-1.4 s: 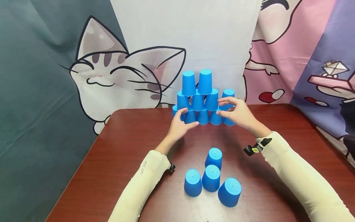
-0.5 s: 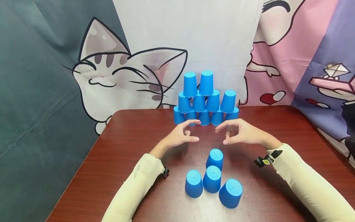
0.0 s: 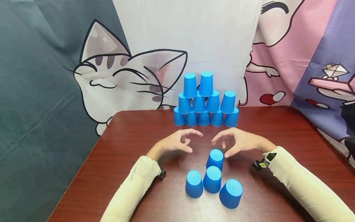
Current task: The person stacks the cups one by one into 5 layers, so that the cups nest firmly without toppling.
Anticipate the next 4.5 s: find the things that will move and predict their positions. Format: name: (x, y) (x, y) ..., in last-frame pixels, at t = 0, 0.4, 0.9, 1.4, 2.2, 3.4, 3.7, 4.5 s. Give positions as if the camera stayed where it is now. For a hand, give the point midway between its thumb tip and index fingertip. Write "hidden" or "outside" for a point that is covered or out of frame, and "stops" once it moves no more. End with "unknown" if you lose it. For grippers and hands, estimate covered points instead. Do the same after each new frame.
blue plastic cup: (215, 158) (215, 158) (215, 158) (219, 149) (224, 130) (226, 101) (226, 95) (224, 86)
blue plastic cup: (194, 184) (194, 184) (194, 184) (194, 184) (194, 184) (195, 163) (196, 158) (200, 149)
left hand: (198, 142) (195, 157) (192, 169) (195, 177) (193, 180) (198, 156) (199, 149) (199, 140)
right hand: (218, 149) (217, 154) (216, 156) (221, 142) (225, 122) (227, 92) (228, 84) (226, 75)

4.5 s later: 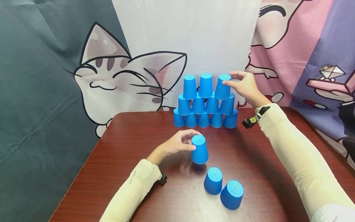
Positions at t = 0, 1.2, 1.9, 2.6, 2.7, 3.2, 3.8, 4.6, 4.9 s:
blue plastic cup: (200, 149) (197, 135) (194, 123) (195, 110) (195, 107) (194, 92) (195, 75) (200, 66) (199, 66)
left hand: (199, 141) (196, 128) (192, 115) (194, 100) (194, 98) (192, 82) (193, 64) (200, 55) (198, 55)
right hand: (226, 76) (230, 84) (223, 106) (215, 162) (215, 169) (213, 177) stops

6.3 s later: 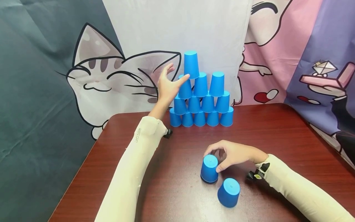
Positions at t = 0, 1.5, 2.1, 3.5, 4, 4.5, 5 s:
blue plastic cup: (210, 168) (215, 116) (215, 93) (211, 63) stops
left hand: (179, 68) (174, 90) (176, 91) (176, 94) unknown
right hand: (209, 165) (217, 109) (218, 85) (214, 52) (215, 54) (227, 76) (227, 95)

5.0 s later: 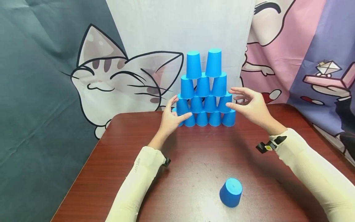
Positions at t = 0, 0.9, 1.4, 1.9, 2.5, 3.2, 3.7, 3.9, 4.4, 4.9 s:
blue plastic cup: (231, 192) (231, 192) (231, 192) (231, 192) (231, 192) (230, 181) (225, 162) (222, 153) (221, 130) (224, 111)
left hand: (183, 104) (189, 117) (195, 122) (198, 125) (197, 125) (195, 122) (195, 122) (195, 122) (194, 121) (195, 119)
right hand: (230, 95) (227, 119) (225, 135) (235, 167) (232, 188) (229, 176) (225, 155) (224, 147) (225, 122) (230, 102)

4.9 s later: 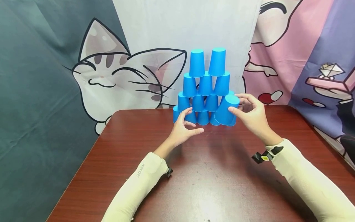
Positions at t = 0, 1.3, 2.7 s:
blue plastic cup: (227, 110) (221, 63) (208, 34)
right hand: (233, 102) (227, 50) (212, 18)

